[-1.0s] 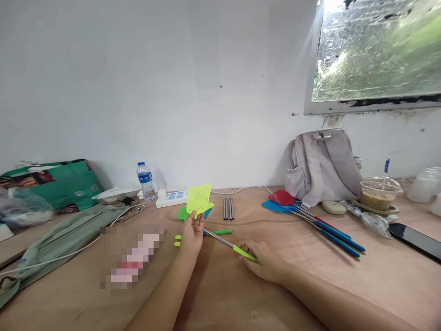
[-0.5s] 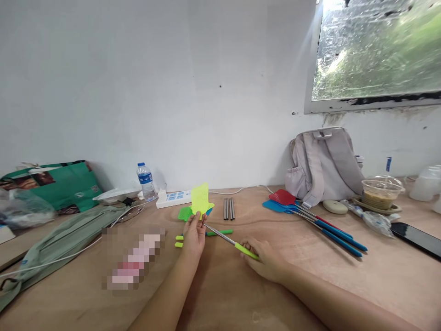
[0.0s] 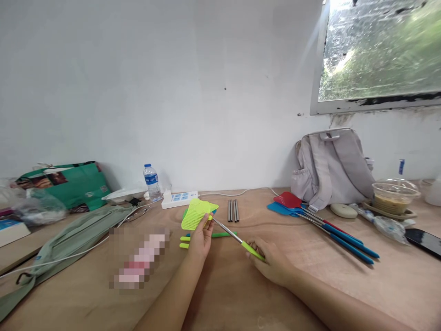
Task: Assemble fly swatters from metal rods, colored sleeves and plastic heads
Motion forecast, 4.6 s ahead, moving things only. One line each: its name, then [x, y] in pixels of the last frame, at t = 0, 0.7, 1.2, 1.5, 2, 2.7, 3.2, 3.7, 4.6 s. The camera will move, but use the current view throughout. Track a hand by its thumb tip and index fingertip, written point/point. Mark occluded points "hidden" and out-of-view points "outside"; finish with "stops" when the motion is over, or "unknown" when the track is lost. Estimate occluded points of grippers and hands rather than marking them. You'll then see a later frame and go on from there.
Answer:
yellow-green swatter head: [196, 214] [195, 210] [204, 209] [207, 207] [206, 208] [249, 210] [274, 212] stops
metal rod with yellow-green sleeve: [239, 240] [244, 240] [247, 241] [250, 243] [247, 243] [291, 241] [319, 240] stops
green sleeve: [220, 234] [220, 234] [220, 234] [220, 234] [220, 234] [225, 234] [225, 234] [229, 234] [234, 240]
left hand: [208, 216]/[204, 213] [214, 216]/[210, 215] [220, 219]/[219, 218] [224, 220]/[223, 220] [225, 219]/[222, 219] [221, 232]/[224, 233] [220, 239]/[228, 230] [226, 241]/[237, 231] [228, 244]/[239, 232]

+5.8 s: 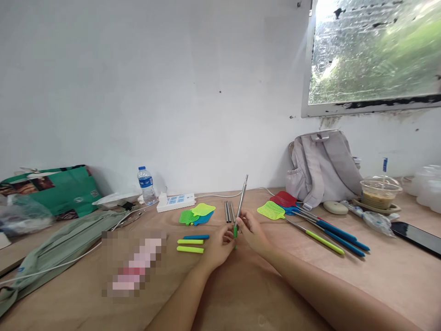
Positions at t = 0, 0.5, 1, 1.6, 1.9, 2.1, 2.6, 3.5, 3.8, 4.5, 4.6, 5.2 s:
green sleeve: [235, 234] [235, 240] [236, 242] [243, 241] [241, 245] [241, 248] [241, 247] [232, 244] [239, 241] stops
metal rod: [242, 199] [237, 206] [239, 207] [244, 210] [236, 217] [232, 224] [235, 223] [209, 238] [220, 225] stops
green swatter head: [187, 217] [188, 216] [188, 217] [188, 215] [189, 216] [189, 216] [187, 216] [183, 201] [184, 203] [195, 211] [194, 209] [188, 207]
left hand: [235, 240]/[239, 228] [195, 221]/[199, 220] [189, 229]/[193, 223] [185, 226]/[188, 218] [184, 223]/[182, 218] [182, 219]/[179, 221] [179, 221]/[177, 219] [189, 216]/[185, 215] [194, 215]/[190, 212] [203, 214]/[201, 212] stops
right hand: [238, 219]/[236, 220] [236, 228]/[236, 232] [238, 230]/[235, 221] [242, 224]/[236, 230] [237, 231]/[231, 237] [235, 236]/[230, 239] [235, 235]/[233, 240] [225, 245]/[224, 240] [231, 239]/[228, 234] [231, 240]/[233, 243] [231, 240]/[233, 242] [231, 239]/[231, 239]

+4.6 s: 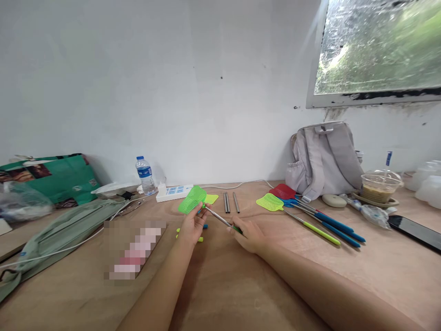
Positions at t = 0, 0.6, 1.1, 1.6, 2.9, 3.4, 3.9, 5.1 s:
green sleeve: [238, 230] [237, 229] [238, 231] [245, 232] hidden [238, 231] [241, 232] [327, 231]
metal rod: [219, 218] [219, 217] [221, 219] [228, 219] [238, 213] [220, 219] [225, 220] [298, 214]
green swatter head: [192, 200] [186, 197] [191, 194] [197, 191] [217, 186] [188, 200] [193, 198] [275, 198]
left hand: [202, 205]/[199, 203] [203, 205]/[201, 202] [208, 207]/[206, 205] [216, 207]/[214, 205] [234, 213]/[237, 209] [196, 199]/[201, 193] [196, 201]/[208, 201] [192, 223]/[197, 228]
right hand: [229, 229]/[231, 231] [229, 229]/[229, 229] [230, 230]/[229, 229] [233, 232]/[231, 223] [239, 224]/[234, 224] [229, 231]/[229, 226] [232, 231]/[232, 232] [265, 221]/[259, 219]

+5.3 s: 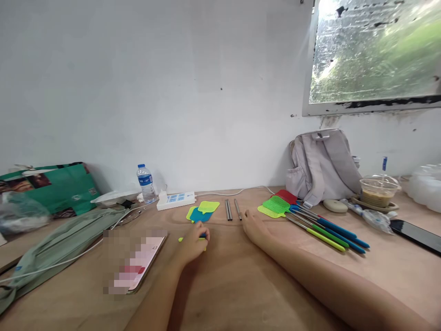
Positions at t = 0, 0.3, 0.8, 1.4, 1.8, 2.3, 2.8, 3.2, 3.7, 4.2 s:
yellow-green sleeve: [197, 247] [200, 248] [203, 251] [243, 241] [256, 242] [264, 236] [260, 244] [265, 240] [263, 240] [258, 244]
metal rod: [238, 210] [240, 211] [248, 212] [264, 217] [274, 212] [272, 203] [250, 204] [249, 201] [257, 200] [254, 204]
left hand: [201, 243]/[207, 244] [195, 256]/[206, 249] [203, 258]/[209, 256] [236, 236]/[233, 230] [245, 237]/[241, 230] [258, 239]/[254, 234] [259, 239]/[250, 239] [260, 245]/[247, 241] [261, 246]/[248, 242] [257, 240]/[246, 241]
right hand: [247, 224]/[241, 220] [242, 219]/[242, 217] [249, 215]/[253, 224] [249, 229]/[247, 237] [256, 229]/[253, 237] [258, 225]/[259, 233] [252, 229]/[252, 236] [256, 227]/[253, 238] [257, 226]/[252, 231] [251, 230]/[248, 237]

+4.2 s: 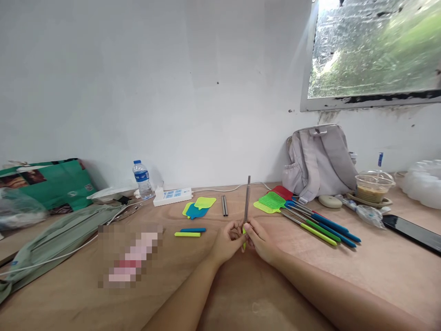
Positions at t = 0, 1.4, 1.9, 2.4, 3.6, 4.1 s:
yellow-green sleeve: [244, 239] [253, 238] [255, 240] [256, 234] [272, 246] [271, 244]
metal rod: [247, 200] [248, 204] [259, 207] [261, 207] [248, 233] [247, 231]
yellow-green swatter head: [205, 202] [206, 206] [200, 196] hidden [212, 210] [212, 211]
left hand: [250, 235]/[240, 236] [200, 215]/[201, 209] [193, 204]/[197, 200] unknown
right hand: [245, 225]/[242, 232] [247, 222]/[247, 231] [252, 225]/[250, 222] [257, 217]/[253, 226] [263, 245]/[253, 234] [261, 243]/[252, 234]

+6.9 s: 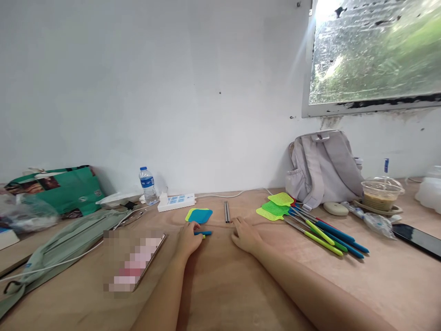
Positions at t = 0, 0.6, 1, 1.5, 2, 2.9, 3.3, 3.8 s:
blue sleeve: [203, 233] [204, 233] [204, 233] [205, 233] [207, 233] [210, 221] [230, 230] [233, 234]
metal rod: [228, 211] [228, 211] [228, 212] [233, 213] [240, 211] [256, 202] [252, 205] [244, 197]
left hand: [197, 234]/[199, 229] [193, 225]/[196, 221] [195, 227]/[200, 227] [197, 227]/[201, 225] [203, 226]/[207, 226] [212, 216]/[211, 212] [227, 221]/[224, 218] [237, 230]/[234, 223]
right hand: [236, 233]/[231, 224] [231, 227]/[229, 221] [231, 228]/[229, 221] [242, 222]/[243, 218] [247, 220]/[243, 219] [245, 209]/[248, 209] [248, 207]/[246, 210] [240, 200]/[237, 209]

